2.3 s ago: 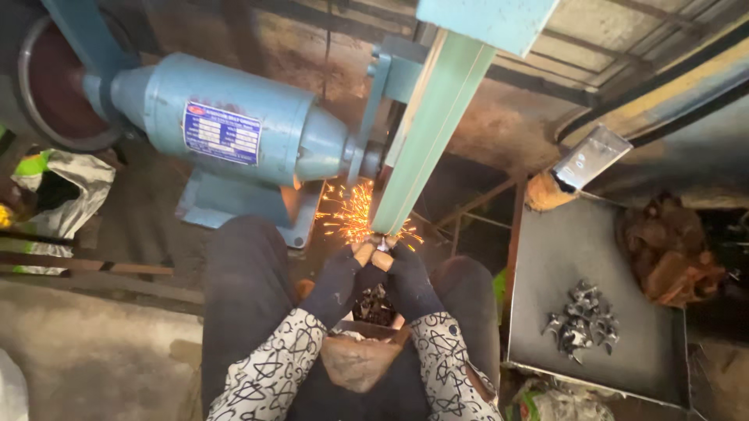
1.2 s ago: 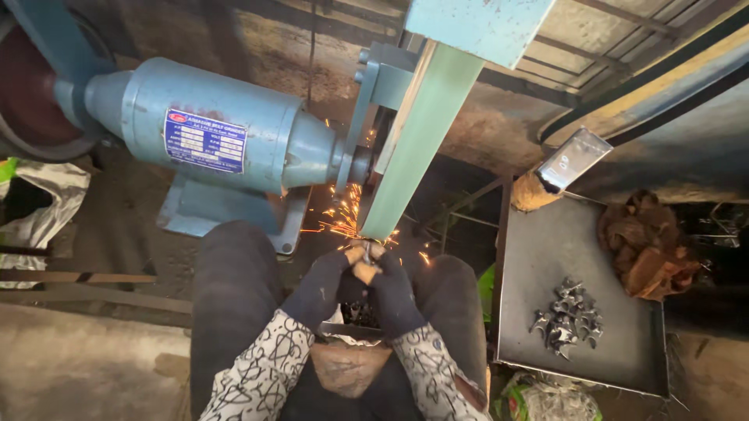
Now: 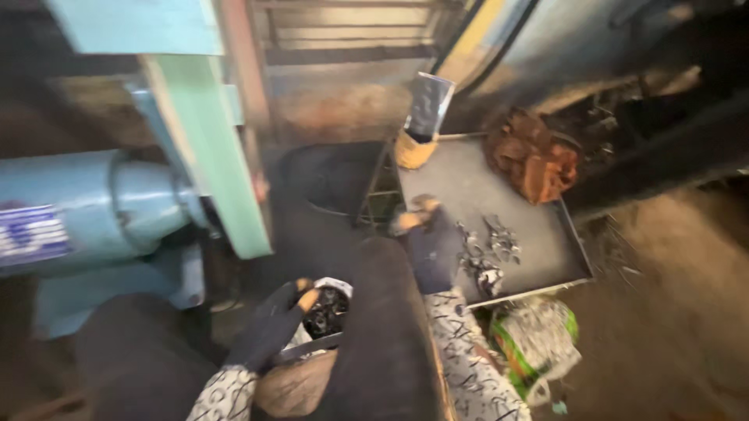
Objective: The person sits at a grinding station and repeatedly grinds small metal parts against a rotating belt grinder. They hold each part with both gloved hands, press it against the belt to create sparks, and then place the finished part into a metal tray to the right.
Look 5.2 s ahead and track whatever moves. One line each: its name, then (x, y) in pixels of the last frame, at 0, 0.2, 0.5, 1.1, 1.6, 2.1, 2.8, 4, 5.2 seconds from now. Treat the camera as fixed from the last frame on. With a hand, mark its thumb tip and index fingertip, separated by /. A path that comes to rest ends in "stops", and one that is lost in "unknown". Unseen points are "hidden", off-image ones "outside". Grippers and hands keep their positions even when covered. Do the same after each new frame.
small curved metal part: (404, 218) (284, 275) (283, 284) (294, 249) (271, 256) (286, 278) (278, 257) (284, 263) (288, 265)
left hand: (304, 294)/(300, 283) (269, 274)/(278, 267) (278, 271)/(280, 266) (288, 262)/(290, 263) (263, 264)/(265, 260) (274, 269)/(278, 269) (285, 264)/(291, 261) (271, 274)/(281, 266) (279, 266)/(288, 266)
right hand: (412, 225)/(416, 210) (292, 282)/(291, 266) (289, 279)/(288, 276) (300, 237)/(297, 228) (273, 266)/(269, 262) (285, 284)/(284, 274) (281, 273)/(269, 269) (277, 282)/(264, 266) (285, 280)/(278, 267)

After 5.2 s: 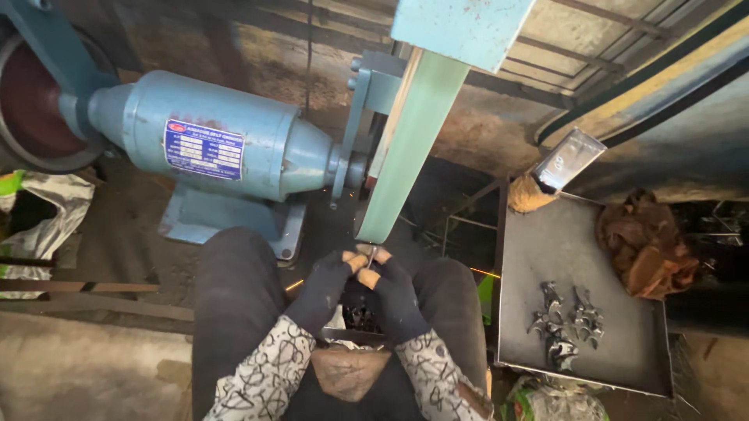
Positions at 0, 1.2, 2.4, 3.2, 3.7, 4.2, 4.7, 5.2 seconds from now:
small curved metal part: hidden (355, 266) (358, 241) (376, 247) (362, 246) (350, 244) (370, 254) (367, 266)
left hand: (362, 253)/(368, 256) (358, 254)/(361, 247) (351, 247)/(353, 244) (369, 254)/(373, 254) (366, 252)/(368, 249) (346, 251)/(346, 244) (355, 260)/(364, 261) (357, 260)/(370, 265)
right hand: (366, 268)/(363, 254) (363, 274)/(367, 263) (357, 252)/(355, 247) (381, 264)/(374, 264) (364, 260)/(357, 251) (356, 256)/(348, 249) (362, 269)/(354, 251) (354, 288)/(358, 255)

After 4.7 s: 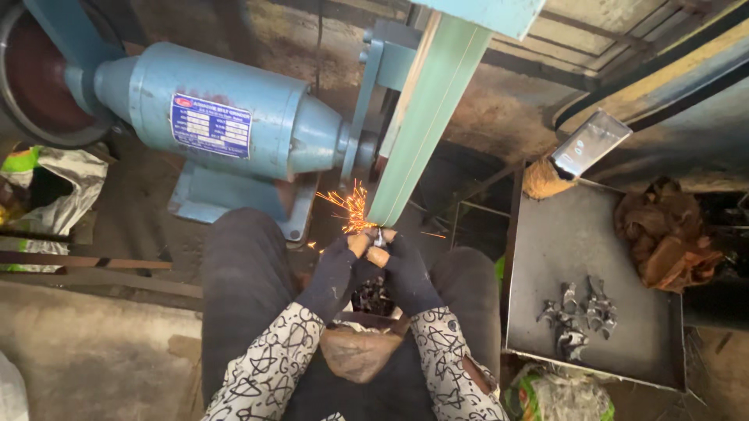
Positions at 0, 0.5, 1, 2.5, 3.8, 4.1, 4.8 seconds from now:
small curved metal part: hidden hidden hidden (364, 250) (359, 225) (371, 248) (371, 230)
left hand: (363, 243)/(372, 244) (366, 243)/(379, 248) (366, 232)/(384, 238) (374, 239)/(377, 231) (351, 230)/(352, 224) (364, 241)/(365, 235) (377, 239)/(385, 239)
right hand: (370, 253)/(363, 234) (361, 271)/(367, 238) (373, 237)/(369, 237) (371, 251)/(364, 254) (361, 232)/(358, 225) (375, 254)/(378, 244) (373, 243)/(365, 238)

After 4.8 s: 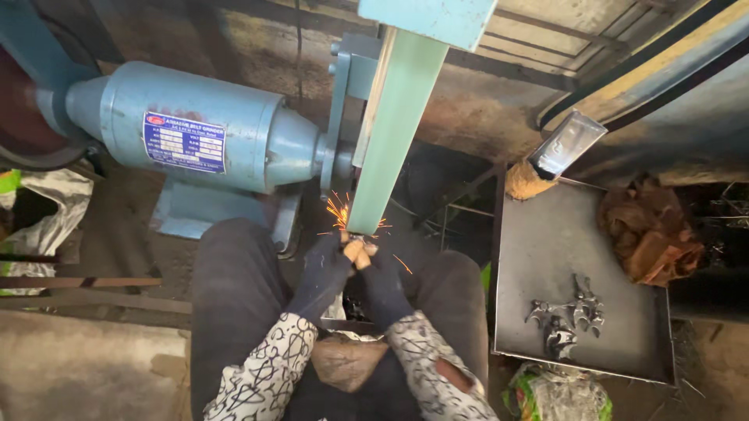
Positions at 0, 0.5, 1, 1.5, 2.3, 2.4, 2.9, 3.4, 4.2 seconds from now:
small curved metal part: (357, 237) (357, 238) (359, 252) (355, 249) (362, 245) (361, 237) hidden hidden hidden
small curved metal part: hidden hidden hidden hidden hidden hidden hidden (370, 252) (379, 235)
left hand: (363, 247)/(371, 247) (349, 242)/(351, 239) (359, 256)/(359, 255) (361, 253)/(366, 251) (360, 244)/(360, 243) (358, 242)/(356, 240) (377, 293)/(369, 272) (360, 248)/(366, 244) (370, 245)/(368, 245)
right hand: (359, 251)/(351, 246) (362, 247)/(356, 244) (355, 278)/(351, 249) (349, 282)/(351, 247) (362, 261)/(358, 243) (362, 249)/(358, 241) (516, 283)/(536, 275) (387, 263)/(398, 247) (388, 225)/(390, 214)

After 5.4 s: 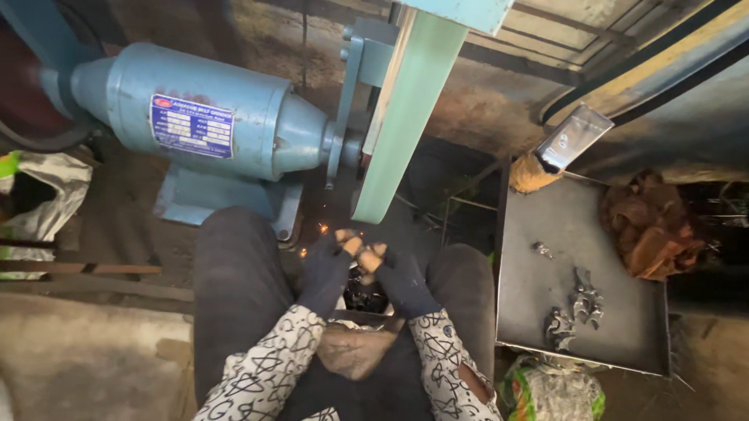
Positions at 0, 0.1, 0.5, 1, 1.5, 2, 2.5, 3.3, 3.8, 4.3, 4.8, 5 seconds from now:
small curved metal part: (360, 254) (364, 263) (371, 231) (370, 229) (363, 240) (361, 238) (367, 229) hidden hidden hidden hidden hidden
small curved metal part: (542, 250) (542, 250) (542, 250) (542, 250) (542, 250) (542, 250) (542, 250) (439, 249) (368, 248) (375, 227) (368, 238) (359, 223)
left hand: (360, 239)/(359, 233) (364, 237)/(365, 232) (372, 236)/(378, 239) (359, 233)/(361, 232) (361, 248)/(356, 242) (359, 246)/(362, 249) (347, 230)/(371, 239) (380, 273)/(370, 256) (363, 241)/(368, 237) (373, 235)/(376, 233) (361, 231)/(364, 226) (348, 228)/(348, 223)
right hand: (367, 254)/(364, 255) (370, 251)/(363, 256) (374, 243)/(365, 239) (372, 238)/(363, 233) (357, 260)/(357, 235) (353, 266)/(355, 235) (362, 241)/(359, 232) (511, 239)/(532, 226) (371, 253)/(376, 244) (382, 230)/(380, 227) (371, 238)/(366, 233) (355, 233)/(350, 229)

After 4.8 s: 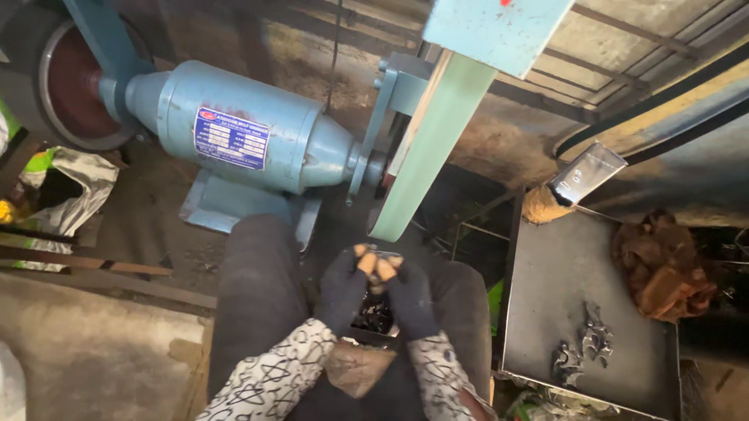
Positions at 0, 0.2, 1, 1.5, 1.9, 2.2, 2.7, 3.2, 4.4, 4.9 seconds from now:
small curved metal part: (382, 256) (374, 241) (390, 250) (376, 242) (375, 242) (366, 249) (381, 248) (378, 257) hidden hidden
small pile of metal parts: (568, 363) (568, 363) (568, 363) (568, 363) (568, 363) (568, 363) (568, 363) (568, 363) (559, 344) (543, 305)
left hand: (374, 249)/(377, 244) (361, 245)/(361, 240) (382, 253)/(386, 254) (378, 253)/(385, 252) (365, 249)/(367, 246) (362, 254)/(363, 250) (366, 256)/(376, 254) (372, 246)/(389, 253) (382, 294)/(373, 279) (381, 300)/(372, 290)
right hand: (384, 257)/(379, 251) (368, 250)/(363, 247) (390, 266)/(381, 268) (374, 258)/(365, 249) (376, 256)/(369, 250) (368, 265)/(366, 251) (376, 262)/(366, 243) (368, 273)/(367, 249) (538, 345)/(559, 339) (555, 302)/(568, 296)

